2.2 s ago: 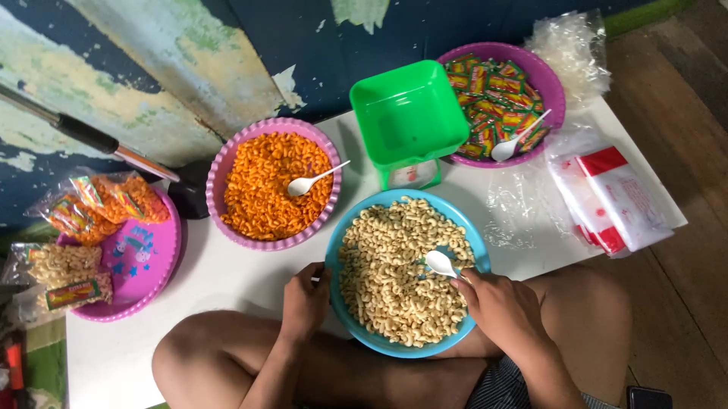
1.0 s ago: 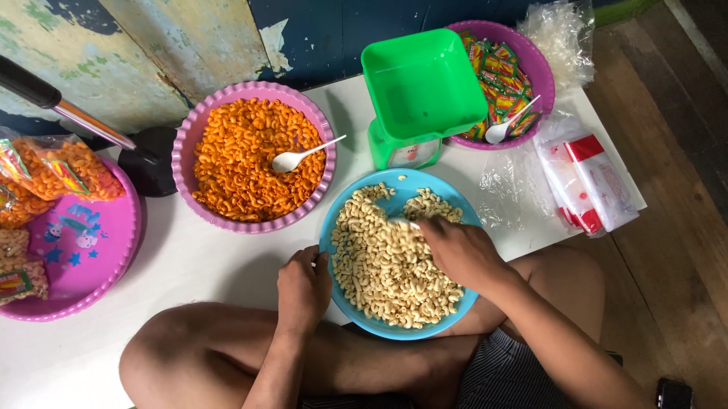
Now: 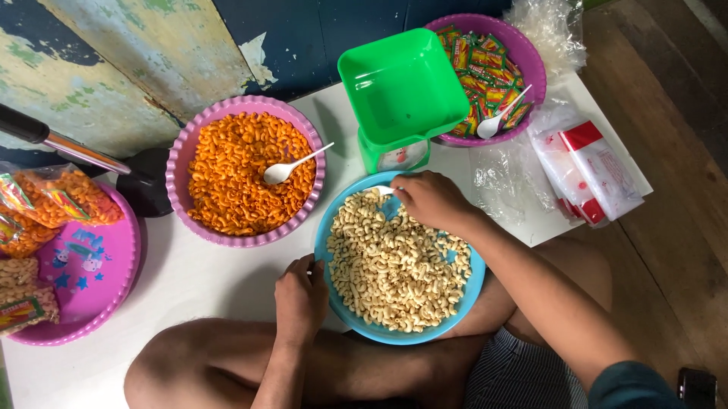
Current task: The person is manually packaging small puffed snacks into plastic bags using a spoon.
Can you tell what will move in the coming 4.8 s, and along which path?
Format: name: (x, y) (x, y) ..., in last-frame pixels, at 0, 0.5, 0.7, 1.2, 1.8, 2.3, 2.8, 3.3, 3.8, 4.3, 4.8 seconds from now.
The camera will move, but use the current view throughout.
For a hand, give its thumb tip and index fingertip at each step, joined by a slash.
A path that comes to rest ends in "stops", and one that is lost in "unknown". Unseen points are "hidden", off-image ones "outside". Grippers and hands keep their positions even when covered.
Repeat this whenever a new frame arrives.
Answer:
white plastic spoon: (387, 190) (379, 225) (392, 244) (454, 242) (449, 255) (439, 277) (450, 255) (448, 300) (418, 261) (447, 272) (437, 315)
left hand: (318, 265)/(320, 277) (318, 265)/(322, 276) (318, 264)/(323, 274) (319, 264)/(323, 266) (319, 265)/(322, 261) (319, 265)/(322, 266) (318, 263)/(312, 259) stops
right hand: (401, 193)/(398, 196) (403, 220)/(389, 221) (435, 237)/(402, 236) (503, 266)/(485, 239) (478, 272)/(480, 288) (474, 274)/(478, 282) (480, 264)/(479, 278) (454, 283)/(468, 289) (433, 248)/(435, 261) (466, 262)/(486, 275) (449, 305)/(472, 312)

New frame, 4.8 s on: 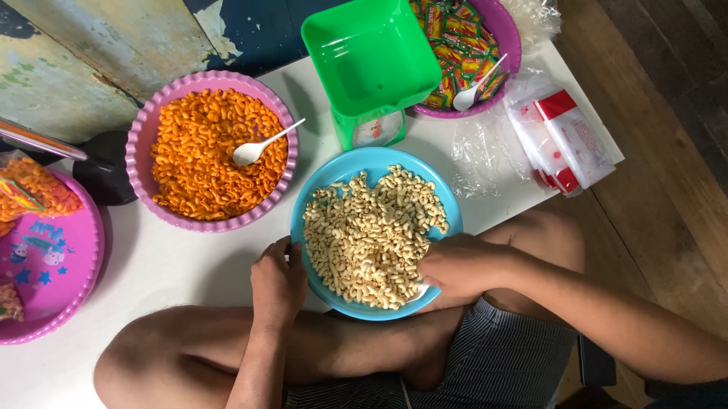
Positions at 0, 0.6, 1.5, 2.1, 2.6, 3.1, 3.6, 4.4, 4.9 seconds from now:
white plastic spoon: (420, 290) (375, 276) (419, 205) (435, 204) stops
small clear plastic bag: (475, 167) (475, 167) (475, 167) (475, 167) (487, 165) (454, 174) (479, 158) (479, 165) (481, 172)
left hand: (293, 243)/(288, 238) (294, 242)/(289, 238) (298, 245)/(299, 241) (315, 241)/(313, 230) (470, 186)/(468, 179) (466, 179)/(469, 167) (496, 156)/(499, 150) (535, 181)/(532, 189) (558, 191)/(557, 180)
right hand: (429, 279)/(451, 284) (395, 265)/(393, 278) (443, 215)/(441, 207) (491, 204)/(482, 187) (530, 169)/(527, 164) (482, 186)/(478, 186) (530, 155)/(547, 140) (517, 180)/(518, 177) (520, 196)/(516, 192)

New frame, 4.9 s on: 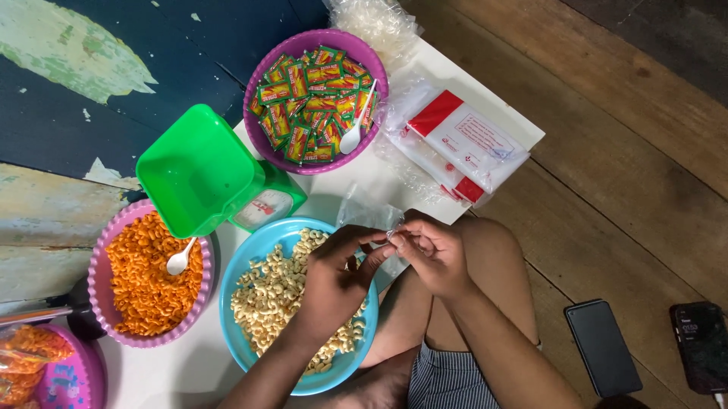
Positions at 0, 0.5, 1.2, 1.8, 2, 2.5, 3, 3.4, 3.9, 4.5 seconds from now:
small clear plastic bag: (371, 218) (372, 230) (357, 243) (350, 252) (334, 275) (307, 329) (298, 344) (294, 336) (295, 339) (310, 348)
left hand: (393, 246)/(388, 236) (385, 257)/(388, 252) (373, 261)/(380, 257) (358, 309)/(360, 305) (335, 333)/(343, 330) (302, 372)/(300, 375) (275, 387)/(271, 389) (291, 376)/(265, 396) (267, 387)/(263, 391) (277, 389)/(289, 373)
right hand: (395, 242)/(396, 236) (400, 248)/(398, 244) (389, 258)/(384, 251) (359, 305)/(363, 299) (339, 335)/(346, 330) (332, 361)/(342, 350) (316, 343)/(320, 353) (308, 357)/(308, 347) (322, 343)/(319, 342) (300, 375)/(293, 363)

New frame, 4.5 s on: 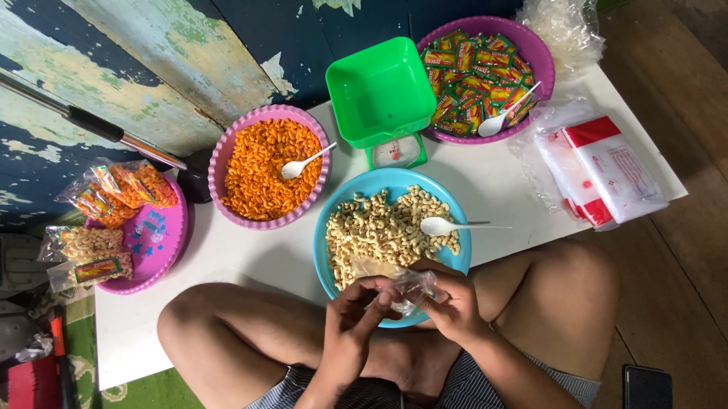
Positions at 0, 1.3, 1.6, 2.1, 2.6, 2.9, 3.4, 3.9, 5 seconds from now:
small clear plastic bag: (398, 284) (437, 284) (434, 283) (418, 261) (424, 251) (425, 262) (422, 262) (411, 251) (418, 254)
left hand: (388, 294)/(396, 288) (426, 303)/(427, 304) (428, 302)/(429, 295) (411, 266)/(412, 257) (404, 251)/(403, 251) (421, 268)/(403, 245) (415, 271)/(413, 257) (394, 251)/(377, 229) (421, 277)/(422, 271)
right hand: (408, 294)/(399, 283) (444, 282)/(441, 266) (449, 272)/(444, 266) (437, 281)/(435, 273) (443, 271)/(449, 249) (431, 271)/(428, 257) (429, 274)/(429, 264) (430, 274)/(430, 267) (427, 279)/(423, 264)

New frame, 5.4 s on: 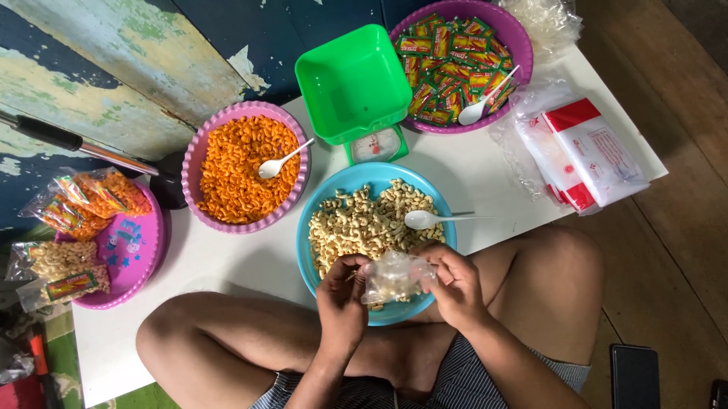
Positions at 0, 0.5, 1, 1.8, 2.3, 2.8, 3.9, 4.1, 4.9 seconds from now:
small clear plastic bag: (396, 277) (392, 247) (393, 245) (390, 263) (379, 274) (368, 261) (383, 276) (384, 282) (380, 284)
left hand: (368, 266)/(371, 266) (389, 274)/(382, 274) (376, 271)/(368, 278) (382, 284)/(378, 274) (369, 283)/(372, 278) (347, 281)/(346, 280) (361, 285)/(364, 283) (364, 290)/(368, 290) (347, 284)/(347, 281)
right hand: (419, 274)/(419, 262) (402, 278)/(403, 269) (404, 272)/(408, 266) (391, 282)/(384, 272) (394, 286)/(392, 276) (418, 269)/(413, 264) (398, 285)/(396, 276) (395, 290)/(386, 267) (407, 283)/(406, 283)

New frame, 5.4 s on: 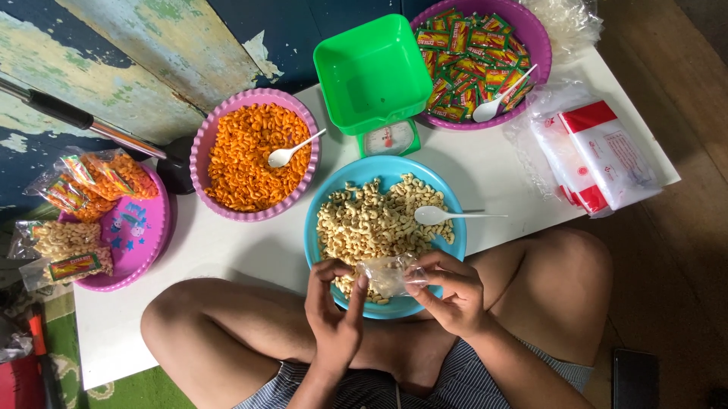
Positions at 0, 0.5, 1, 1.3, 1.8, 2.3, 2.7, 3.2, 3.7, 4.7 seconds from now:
small clear plastic bag: (390, 274) (389, 277) (395, 285) (396, 280) (388, 266) (400, 267) (393, 278) (395, 272) (389, 278) (404, 295)
left hand: (361, 277)/(352, 277) (379, 284)/(380, 283) (376, 286)/(379, 286) (362, 279)/(365, 280) (356, 277)/(359, 275) (383, 294)/(363, 265) (383, 288)/(384, 283) (363, 281)/(363, 278) (360, 284)/(363, 282) (396, 299)/(397, 288)
right hand: (408, 286)/(407, 281) (405, 293)/(394, 288) (412, 287)/(425, 277) (430, 276)/(446, 267) (398, 290)/(409, 246) (409, 276)/(404, 268) (401, 289)/(401, 275) (422, 274)/(424, 264) (407, 283)/(412, 278) (406, 287)/(405, 289)

